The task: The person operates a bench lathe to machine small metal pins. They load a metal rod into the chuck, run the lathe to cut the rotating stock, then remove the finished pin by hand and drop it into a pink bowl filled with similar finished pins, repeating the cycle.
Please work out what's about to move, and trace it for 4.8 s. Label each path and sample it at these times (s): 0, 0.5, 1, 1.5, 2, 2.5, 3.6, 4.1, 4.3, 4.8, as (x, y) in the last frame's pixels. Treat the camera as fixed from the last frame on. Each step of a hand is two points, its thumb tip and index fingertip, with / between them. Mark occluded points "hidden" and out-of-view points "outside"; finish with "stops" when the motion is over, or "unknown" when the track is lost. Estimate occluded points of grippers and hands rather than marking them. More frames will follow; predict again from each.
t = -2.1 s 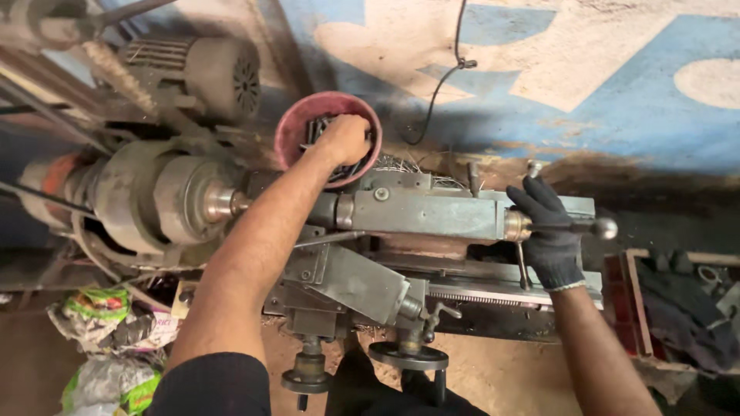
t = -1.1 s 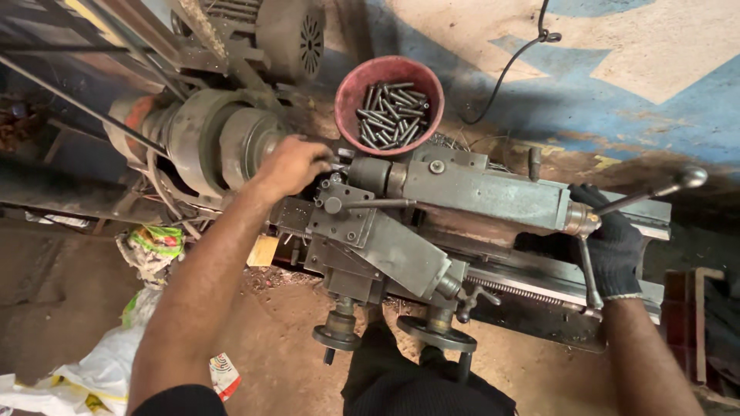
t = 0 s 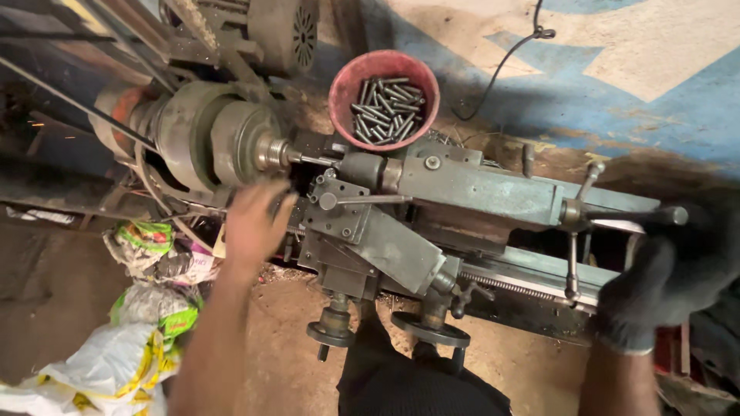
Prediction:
small steel pin: hidden hidden hidden hidden hidden hidden hidden (366, 83) (310, 84) (330, 152)
left hand: (291, 202)/(282, 189) (318, 316)/(324, 340) (323, 326)/(330, 310) (347, 340)/(331, 322) (320, 315)/(317, 317) (288, 320)/(317, 313) (399, 110)/(395, 116) (359, 94)/(374, 70) (315, 97)/(321, 88) (311, 159)/(322, 152)
right hand: (654, 204)/(675, 180) (639, 134)/(639, 143) (640, 127)/(642, 133) (644, 131)/(645, 134) (635, 124)/(638, 128) (553, 238)/(557, 238) (569, 203)/(583, 170) (553, 202)/(571, 166) (558, 207)/(567, 165) (559, 199)/(573, 165)

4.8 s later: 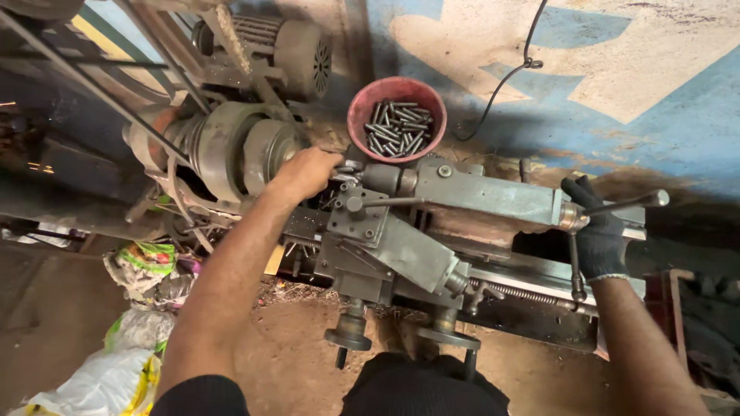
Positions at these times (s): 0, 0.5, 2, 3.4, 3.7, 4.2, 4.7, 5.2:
left hand: (327, 175)/(337, 169) (343, 162)/(336, 164) (331, 288)/(323, 290) (336, 327)/(358, 325) (346, 338)/(357, 329) (372, 349)/(329, 322) (338, 328)/(333, 308) (306, 331)/(323, 317)
right hand: (554, 208)/(565, 177) (570, 222)/(576, 206) (686, 155)/(730, 134) (640, 145)/(648, 152) (637, 153)/(647, 157) (638, 142)/(636, 156) (638, 144)/(637, 154) (622, 157)/(626, 166)

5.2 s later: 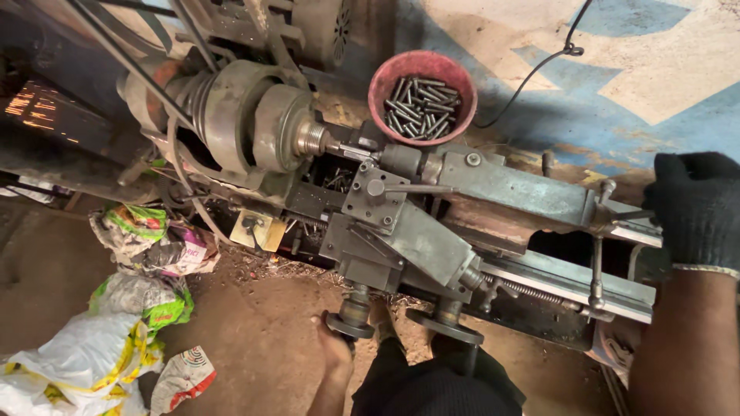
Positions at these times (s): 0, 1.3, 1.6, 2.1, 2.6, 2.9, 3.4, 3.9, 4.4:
pink plastic bowl of pins: (422, 98) (422, 98) (422, 98) (422, 98) (419, 105) (429, 63) (450, 121) (472, 260) (450, 256)
left hand: (303, 311)/(320, 298) (396, 115)/(399, 101) (403, 112)/(403, 113) (435, 110)/(441, 99) (395, 86)/(396, 67) (382, 40)/(383, 23) (383, 87)/(388, 65) (426, 202)/(436, 179) (399, 216)/(389, 212)
right hand: (660, 161)/(660, 171) (657, 174)/(686, 156) (622, 191)/(632, 172) (616, 193)/(623, 173) (614, 194)/(619, 174) (609, 193)/(615, 176) (611, 204)/(610, 186) (589, 223)/(596, 206) (595, 234)/(597, 229)

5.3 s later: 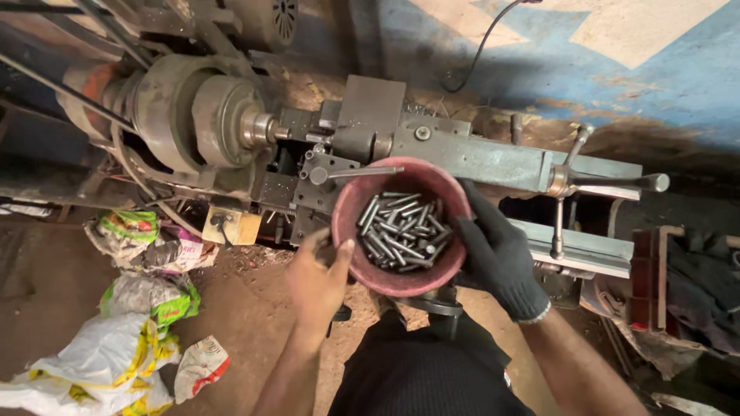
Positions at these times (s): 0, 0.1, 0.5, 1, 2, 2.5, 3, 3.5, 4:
left hand: (351, 242)/(337, 230) (347, 244)/(326, 227) (419, 239)/(408, 227) (400, 227)/(396, 218) (308, 125)/(313, 110) (298, 143)/(303, 141) (300, 142)/(307, 138) (266, 227)/(259, 221) (339, 311)/(337, 322)
right hand: (459, 221)/(468, 185) (460, 220)/(468, 185) (535, 231)/(535, 204) (591, 227)/(590, 205) (556, 201)/(555, 203) (554, 163)/(563, 138) (635, 246)/(641, 225) (660, 137)/(670, 127) (644, 122)/(647, 135)

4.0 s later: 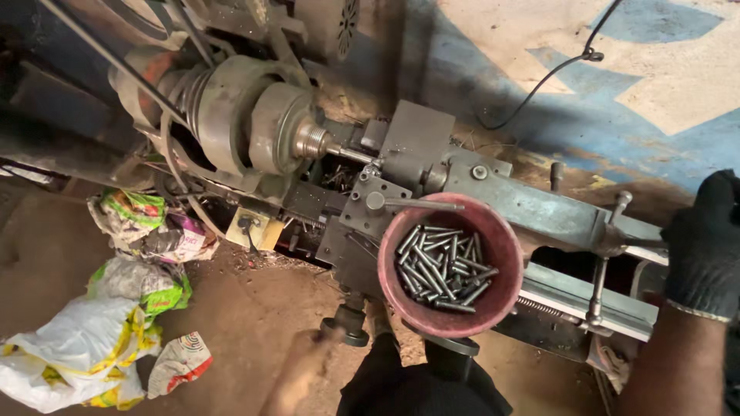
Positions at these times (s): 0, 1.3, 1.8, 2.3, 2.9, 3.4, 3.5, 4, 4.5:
left hand: (348, 332)/(343, 343) (367, 346)/(325, 323) (291, 325)/(325, 332) (339, 294)/(341, 285) (424, 265)/(417, 265) (345, 155)/(358, 150) (345, 155)/(349, 154) (349, 152)/(341, 156) (338, 173)/(342, 155)
right hand: (687, 193)/(687, 205) (677, 192)/(677, 194) (609, 268)/(618, 269) (654, 194)/(696, 175) (638, 223)/(662, 191) (595, 229)/(610, 196) (592, 229)/(608, 200) (595, 255)/(596, 240) (700, 291)/(699, 273)

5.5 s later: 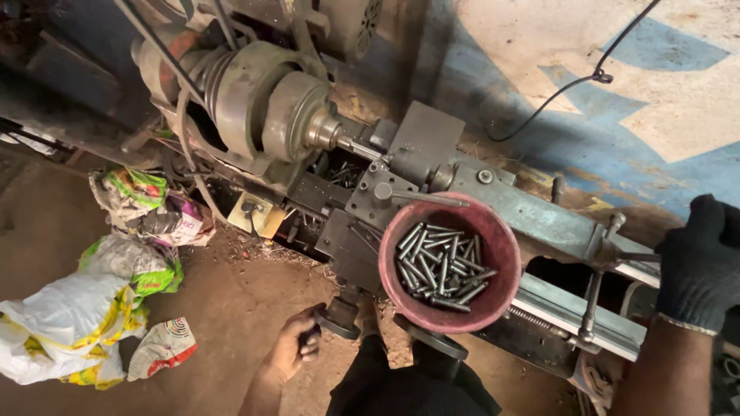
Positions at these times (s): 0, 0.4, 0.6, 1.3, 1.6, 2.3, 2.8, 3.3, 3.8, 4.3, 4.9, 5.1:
small steel pin: hidden hidden hidden hidden hidden (426, 251) (365, 154) (367, 155) (358, 151) stops
left hand: (319, 325)/(327, 312) (351, 336)/(316, 307) (340, 320)/(311, 311) (302, 288)/(299, 288) (445, 287)/(436, 267) (443, 254)/(439, 236) (349, 154)/(356, 152) (360, 150)/(352, 151) (328, 203)/(324, 189) (333, 326)/(325, 341) (326, 327)/(330, 310) (341, 328)/(322, 302)
right hand: (703, 209)/(685, 222) (703, 206)/(688, 214) (697, 208)/(694, 207) (570, 272)/(572, 277) (654, 223)/(682, 204) (590, 258)/(607, 229) (582, 259)/(590, 251) (623, 294)/(627, 299) (690, 264)/(692, 250) (693, 219)/(696, 215) (691, 213)/(690, 209) (691, 209)/(689, 210)

